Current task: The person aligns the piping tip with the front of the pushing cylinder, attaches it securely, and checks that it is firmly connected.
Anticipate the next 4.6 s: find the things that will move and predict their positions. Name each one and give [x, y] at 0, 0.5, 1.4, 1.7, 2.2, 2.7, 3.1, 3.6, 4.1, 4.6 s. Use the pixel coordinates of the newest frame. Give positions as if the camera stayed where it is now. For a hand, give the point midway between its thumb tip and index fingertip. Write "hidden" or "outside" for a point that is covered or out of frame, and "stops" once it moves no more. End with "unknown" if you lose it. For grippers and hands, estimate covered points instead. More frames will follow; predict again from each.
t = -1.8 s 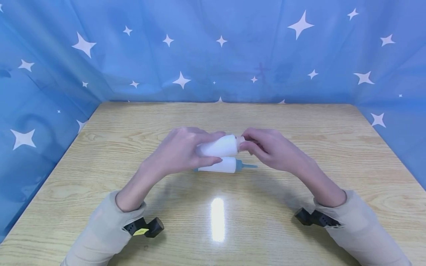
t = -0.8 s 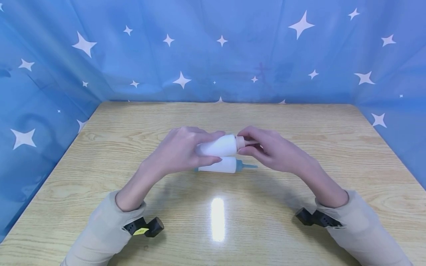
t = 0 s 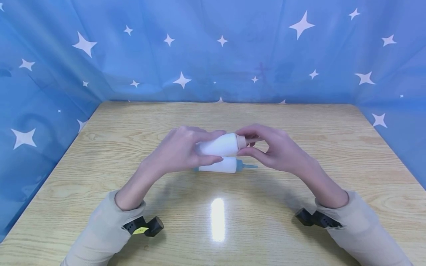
white pushing cylinder with pink plunger: [217, 146] [217, 146] [216, 145] [215, 144] [216, 144] [215, 145] [215, 147] [216, 145] [220, 142] [227, 133]
pink piping tip: [244, 141] [245, 142] [243, 140] [243, 140] [243, 140] [242, 141] [242, 142] [244, 141] [249, 136] [257, 128]
left hand: [228, 148] [229, 148] [227, 147] [227, 146] [226, 147] [226, 148] [227, 150] [228, 146] [226, 144] [218, 136]
right hand: [243, 145] [245, 145] [244, 146] [243, 145] [243, 145] [242, 145] [244, 147] [245, 144] [249, 140] [256, 131]

